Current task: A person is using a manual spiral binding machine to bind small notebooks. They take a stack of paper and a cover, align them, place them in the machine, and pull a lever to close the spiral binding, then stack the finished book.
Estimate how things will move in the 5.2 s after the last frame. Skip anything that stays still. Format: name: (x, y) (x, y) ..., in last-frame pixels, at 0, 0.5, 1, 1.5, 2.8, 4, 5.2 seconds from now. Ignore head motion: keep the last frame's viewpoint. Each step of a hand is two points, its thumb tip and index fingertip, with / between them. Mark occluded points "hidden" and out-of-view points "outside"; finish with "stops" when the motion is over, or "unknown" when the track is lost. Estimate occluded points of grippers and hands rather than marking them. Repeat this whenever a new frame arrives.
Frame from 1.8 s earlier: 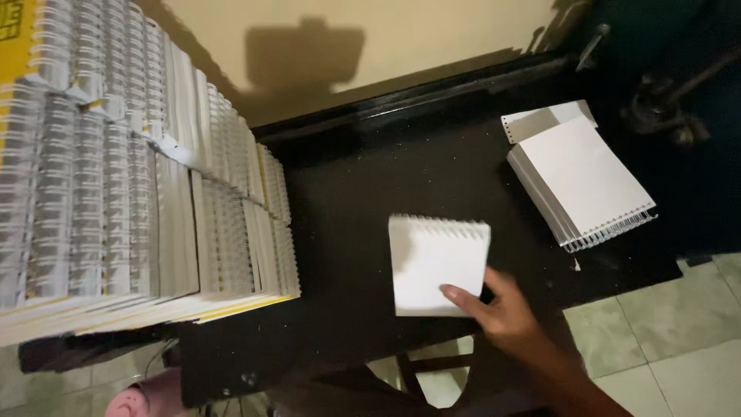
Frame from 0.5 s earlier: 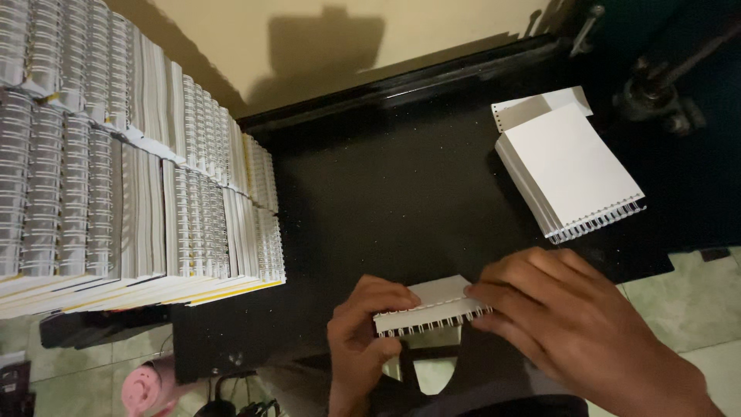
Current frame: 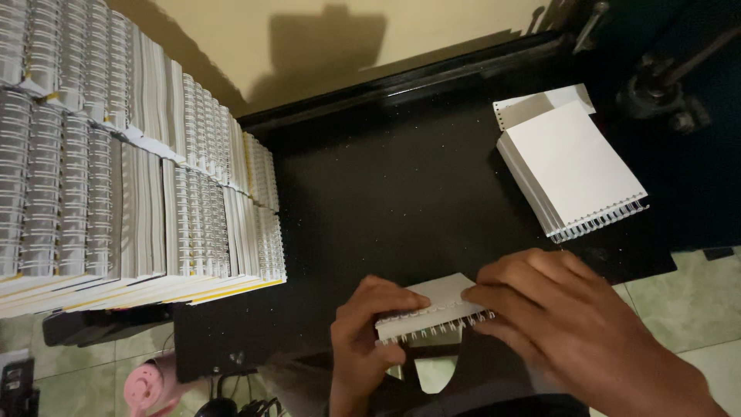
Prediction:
small spiral notebook with yellow cover and white pages: (434, 309) (424, 314) (437, 281) (435, 264) (437, 242) (436, 237) (422, 137)
left hand: (403, 355)/(419, 305) (418, 330)/(421, 292) (415, 301)/(395, 268) (444, 324)/(391, 271) (421, 317)/(391, 261) (438, 297)/(399, 245) (421, 182)/(386, 147)
right hand: (478, 328)/(465, 295) (456, 329)/(446, 297) (461, 230)/(454, 205) (510, 245)/(517, 206) (475, 280)/(477, 247) (465, 291)/(473, 237) (445, 177)/(462, 142)

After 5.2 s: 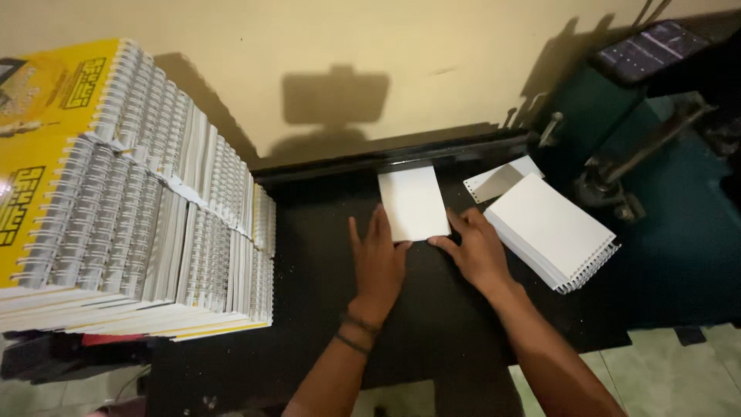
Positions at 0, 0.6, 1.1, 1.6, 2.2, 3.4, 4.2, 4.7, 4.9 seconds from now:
small spiral notebook with yellow cover and white pages: (413, 203) (413, 203) (414, 204) (414, 203) (414, 203) (410, 215) (420, 263) stops
left hand: (410, 242)/(382, 208) (411, 241)/(383, 209) (411, 242)/(379, 208) (413, 241)/(380, 204) (412, 242)/(381, 205) (396, 237)/(367, 215) (398, 257)/(395, 243) (404, 265)/(399, 252) (406, 268)/(399, 258)
right hand: (431, 240)/(448, 210) (433, 238)/(446, 209) (435, 240)/(447, 209) (435, 239)/(447, 211) (436, 239)/(448, 210) (435, 235)/(443, 223) (455, 256)/(449, 240) (454, 264)/(448, 246) (454, 264)/(448, 248)

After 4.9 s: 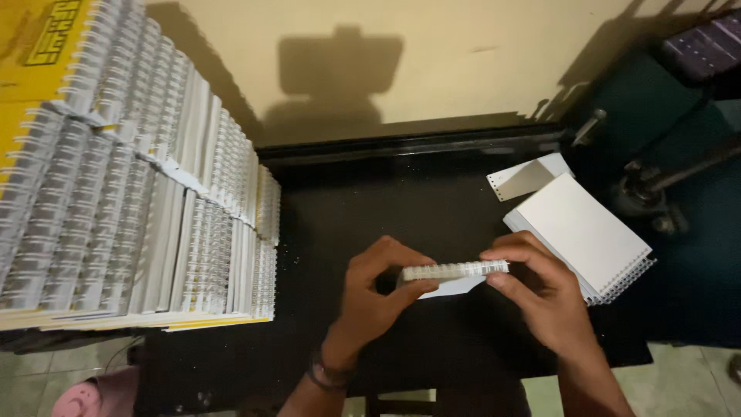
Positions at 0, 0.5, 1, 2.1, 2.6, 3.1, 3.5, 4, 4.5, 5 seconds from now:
small spiral notebook with yellow cover and white pages: (455, 277) (454, 276) (456, 276) (430, 329) (395, 322) (441, 349) (439, 351) (415, 344) (208, 378) (212, 371)
left hand: (437, 280)/(430, 268) (431, 277)/(434, 264) (431, 277)/(433, 265) (425, 373)/(412, 330) (377, 373)/(358, 334) (397, 390)/(352, 335) (409, 365)/(396, 357) (353, 379)/(358, 362) (138, 408)/(134, 388) outside/(128, 400)
right hand: (488, 276)/(482, 258) (490, 274)/(481, 258) (488, 277)/(483, 252) (433, 380)/(451, 287) (636, 315)/(635, 297) (480, 361)/(470, 335) (467, 361)/(463, 343) (461, 348)/(450, 328) outside/(251, 365) (263, 414)/(263, 354)

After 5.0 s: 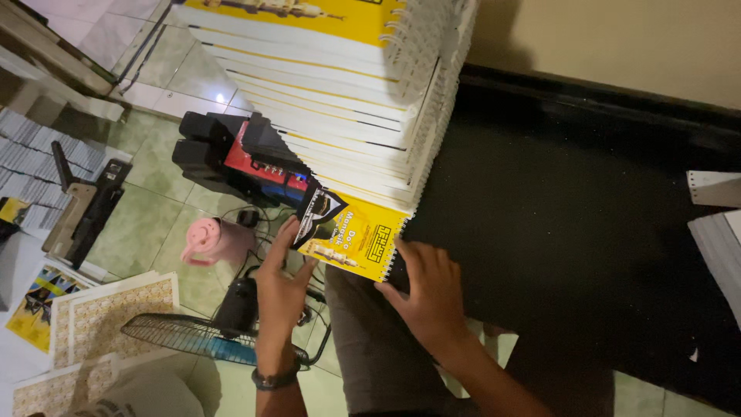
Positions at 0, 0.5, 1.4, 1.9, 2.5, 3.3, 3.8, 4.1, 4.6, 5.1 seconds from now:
small spiral notebook with yellow cover and white pages: (735, 237) (735, 237) (735, 237) outside outside (589, 311) (567, 295) (567, 301) (569, 275) (559, 275)
short stack of white spiral notebooks: (720, 264) (720, 264) (720, 264) outside outside stops
left hand: (316, 261)/(300, 224) (318, 265)/(292, 235) (651, 356)/(662, 330) outside outside (615, 336)/(612, 284) (570, 306)/(577, 272) (578, 308)/(579, 260) (539, 282)/(540, 244) (547, 306)/(530, 250)
right hand: (380, 286)/(399, 240) (396, 293)/(412, 247) outside outside outside (675, 351)/(666, 335) (631, 323)/(627, 283) (627, 325)/(630, 292) (637, 227)/(632, 215) (601, 291)/(627, 258)

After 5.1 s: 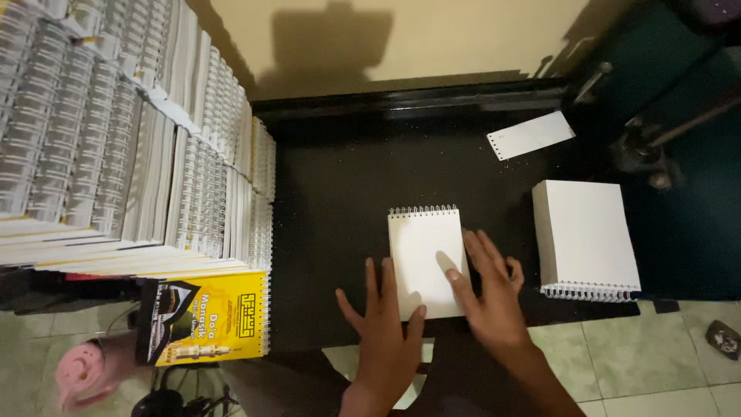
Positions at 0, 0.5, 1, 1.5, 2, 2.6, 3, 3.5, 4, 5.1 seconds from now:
small spiral notebook with yellow cover and white pages: (430, 264) (427, 225) (430, 152) (429, 152) (425, 152) (426, 155) (428, 157) (428, 155) stops
left hand: (420, 304)/(389, 258) (425, 273)/(390, 224) (422, 200)/(395, 158) (421, 195)/(389, 154) (422, 194)/(389, 155) (422, 194)/(390, 152) (423, 196)/(392, 153) (425, 196)/(391, 156) (423, 197)/(390, 155) (426, 199)/(385, 159)
right hand: (453, 273)/(466, 232) (441, 277)/(461, 222) (439, 204)/(463, 162) (441, 197)/(462, 161) (440, 198)/(460, 162) (440, 195)/(461, 160) (441, 197)/(461, 161) (442, 197)/(462, 163) stops

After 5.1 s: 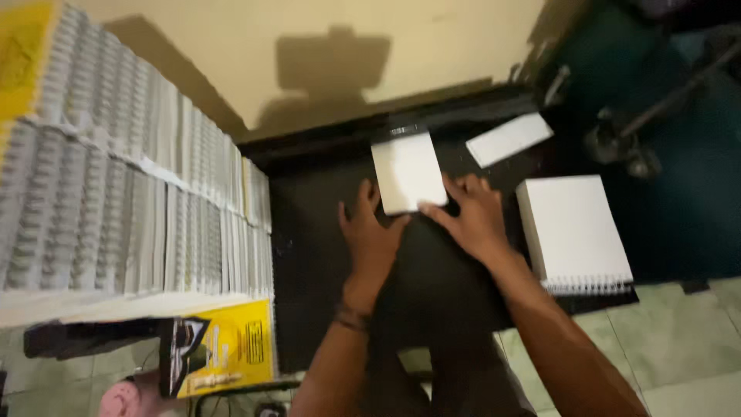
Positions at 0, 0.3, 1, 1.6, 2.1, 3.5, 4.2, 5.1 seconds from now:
small spiral notebook with yellow cover and white pages: (409, 173) (416, 261) (459, 332) (443, 290) (421, 318) (414, 327) (245, 377) (213, 361)
left hand: (409, 220)/(367, 187) (385, 247)/(360, 235) (422, 351)/(418, 332) (463, 374)/(431, 320) (417, 362)/(403, 323) (379, 339)/(371, 336) (195, 401)/(185, 376) outside/(139, 392)
right hand: (427, 215)/(442, 186) (447, 225)/(452, 220) (493, 335)/(479, 311) (456, 311)/(450, 288) (425, 361)/(444, 263) (433, 324)/(437, 311) (302, 380)/(305, 333) (266, 394)/(254, 336)

